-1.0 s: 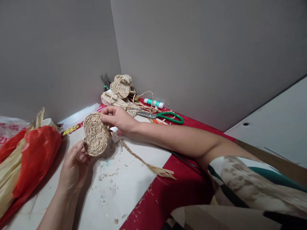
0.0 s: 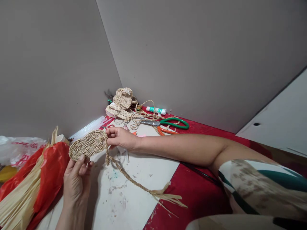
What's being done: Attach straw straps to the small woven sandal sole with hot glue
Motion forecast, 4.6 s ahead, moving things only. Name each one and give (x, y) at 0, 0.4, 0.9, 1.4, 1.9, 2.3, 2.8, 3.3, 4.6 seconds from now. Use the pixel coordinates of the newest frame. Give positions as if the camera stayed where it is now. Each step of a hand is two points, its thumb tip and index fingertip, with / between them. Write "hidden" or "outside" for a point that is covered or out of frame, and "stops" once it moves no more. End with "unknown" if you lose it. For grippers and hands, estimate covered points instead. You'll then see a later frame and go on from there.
small woven straw sandal sole: (88, 145) (85, 145) (84, 146) (91, 146) (94, 152) (93, 154) (90, 160) (91, 160) (88, 157)
braided straw cord with frayed end: (133, 181) (131, 185) (132, 183) (147, 187) (148, 191) (148, 192) (149, 194) (150, 193) (147, 193)
left hand: (86, 155)/(81, 153) (81, 155)/(76, 154) (80, 155)/(74, 156) (94, 154)/(89, 149) (90, 154)/(91, 148) (89, 155)/(90, 149) (92, 155)/(92, 151) (91, 155)/(91, 152) (90, 153)/(91, 151)
right hand: (105, 145)/(105, 139) (104, 143)/(105, 144) (102, 138)/(105, 149) (104, 158)/(110, 167) (102, 172)/(112, 182) (103, 178)/(114, 187) (106, 181)/(116, 189) (106, 183)/(116, 189) (101, 166)/(106, 158)

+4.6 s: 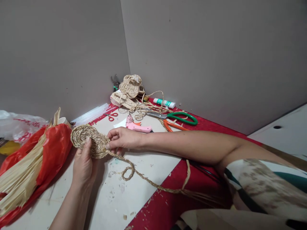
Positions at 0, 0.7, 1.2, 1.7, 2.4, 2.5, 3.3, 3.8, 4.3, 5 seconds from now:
small woven straw sandal sole: (90, 141) (87, 140) (96, 130) (112, 147) (108, 152) (104, 148) (99, 146) (104, 152) (105, 154) (101, 153)
braided straw cord with frayed end: (146, 180) (147, 178) (154, 164) (170, 156) (160, 158) (158, 159) (152, 161) (155, 163) (155, 165) (150, 166)
left hand: (92, 137)/(93, 135) (89, 137)/(89, 134) (98, 140)/(95, 135) (96, 139)/(94, 132) (97, 138)/(103, 136) (93, 135)/(97, 131) (87, 136)/(95, 131) (105, 140)/(103, 137) (100, 142)/(100, 141) (94, 141)/(93, 138)
right hand: (103, 150)/(108, 143) (105, 152)/(111, 155) (112, 123)/(110, 123) (117, 135)/(115, 137) (107, 136)/(98, 127) (104, 131)/(100, 123) (107, 137)/(112, 134) (105, 142)/(110, 140) (104, 147)/(108, 144) (105, 136)/(107, 140)

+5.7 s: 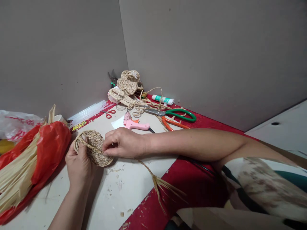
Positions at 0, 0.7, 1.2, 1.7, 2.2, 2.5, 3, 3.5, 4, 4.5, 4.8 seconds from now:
small woven straw sandal sole: (94, 148) (98, 148) (101, 153) (102, 154) (104, 155) (105, 155) (104, 153) (104, 149) (105, 149) (103, 151) (102, 137)
braided straw cord with frayed end: (144, 164) (145, 167) (141, 169) (140, 167) (137, 174) (135, 180) (131, 182) (132, 179) (132, 179) (133, 181) (126, 173)
left hand: (85, 137)/(88, 137) (91, 137)/(91, 137) (97, 138)/(97, 137) (95, 139)/(93, 135) (98, 141)/(93, 138) (97, 142)/(89, 138) (97, 141)/(86, 134) (97, 141)/(88, 134) (94, 139)/(88, 131) (90, 139)/(86, 130) (90, 137)/(90, 137)
right hand: (105, 154)/(105, 156) (105, 151)/(106, 151) (103, 153)/(103, 151) (103, 152)/(103, 150) (106, 150)/(108, 151) (103, 154)/(107, 150) (104, 149)/(106, 148) (105, 148)/(108, 137) (100, 150)/(105, 147) (101, 151)/(104, 147) (101, 138)/(105, 134)

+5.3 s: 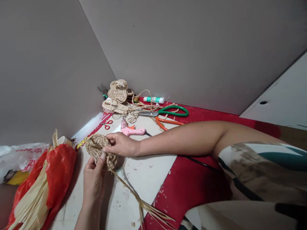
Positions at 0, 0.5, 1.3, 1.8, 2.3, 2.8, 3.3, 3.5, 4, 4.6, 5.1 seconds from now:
small woven straw sandal sole: (100, 150) (99, 152) (99, 151) (98, 151) (97, 152) (103, 154) (102, 154) (102, 153) (104, 154) (103, 155) (102, 157)
braided straw cord with frayed end: (126, 185) (125, 186) (114, 192) (115, 192) (110, 191) (112, 190) (112, 188) (111, 187) (111, 190) (106, 188) (101, 196)
large scissors with green and orange handles: (161, 114) (161, 114) (161, 114) (161, 114) (161, 114) (161, 114) (161, 114) (162, 117) (163, 117) (176, 113) (167, 139)
left hand: (105, 155)/(103, 150) (105, 155)/(99, 147) (103, 155)/(96, 149) (102, 155)/(98, 150) (101, 155)/(98, 153) (103, 157)/(92, 150) (103, 159)/(100, 162) (102, 159)/(99, 161) (100, 158)/(99, 158) (96, 156)/(92, 155) (95, 155)/(90, 153)
right hand: (103, 152)/(106, 148) (102, 154)/(106, 151) (100, 153)/(100, 150) (103, 157)/(100, 156) (103, 143)/(104, 145) (106, 126)/(108, 130) (144, 116)/(147, 114) (163, 117)/(169, 114) (174, 125)/(174, 118) (174, 119)/(181, 114) (169, 156)/(171, 143)

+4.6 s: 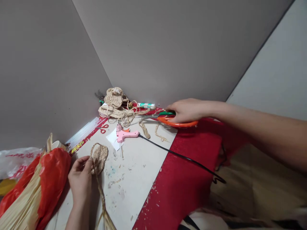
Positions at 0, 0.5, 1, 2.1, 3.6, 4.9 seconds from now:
braided straw cord with frayed end: (101, 191) (91, 201) (79, 207) (78, 205) (83, 202) outside
large scissors with green and orange handles: (166, 118) (157, 140) (125, 157) (123, 157) (126, 157) (165, 124)
left hand: (92, 158)/(88, 158) (92, 158)/(86, 156) (92, 159)/(85, 157) (94, 163)/(87, 157) (99, 165)/(91, 156) (87, 164)/(87, 158)
right hand: (164, 122)/(170, 119) (160, 154)/(162, 143) (125, 165)/(134, 155) (123, 163)/(132, 156) (125, 162)/(134, 156) (163, 125)/(166, 121)

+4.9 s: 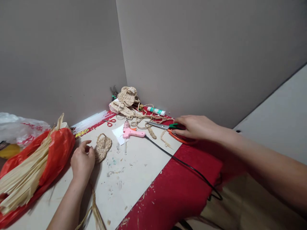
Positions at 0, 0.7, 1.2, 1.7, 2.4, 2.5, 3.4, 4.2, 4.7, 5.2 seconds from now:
pink hot glue gun: (131, 132) (131, 132) (131, 132) (131, 132) (131, 132) (131, 132) (131, 131) (145, 114) (122, 139) (124, 140)
left hand: (91, 147)/(91, 142) (105, 152)/(97, 145) (103, 147)/(98, 147) (106, 146)/(103, 144) (103, 143)/(102, 145) (104, 144)/(101, 145) (99, 146)/(100, 144) (99, 146)/(100, 145) (98, 142)/(101, 139) (100, 143)/(102, 141)
right hand: (172, 130)/(175, 128) (99, 143)/(108, 145) (105, 142)/(109, 139) (101, 144)/(107, 140) (102, 147)/(104, 145) (101, 147)/(104, 146) (139, 136)/(138, 134) (141, 122)/(141, 126) (123, 151)/(113, 157) (123, 151)/(112, 143)

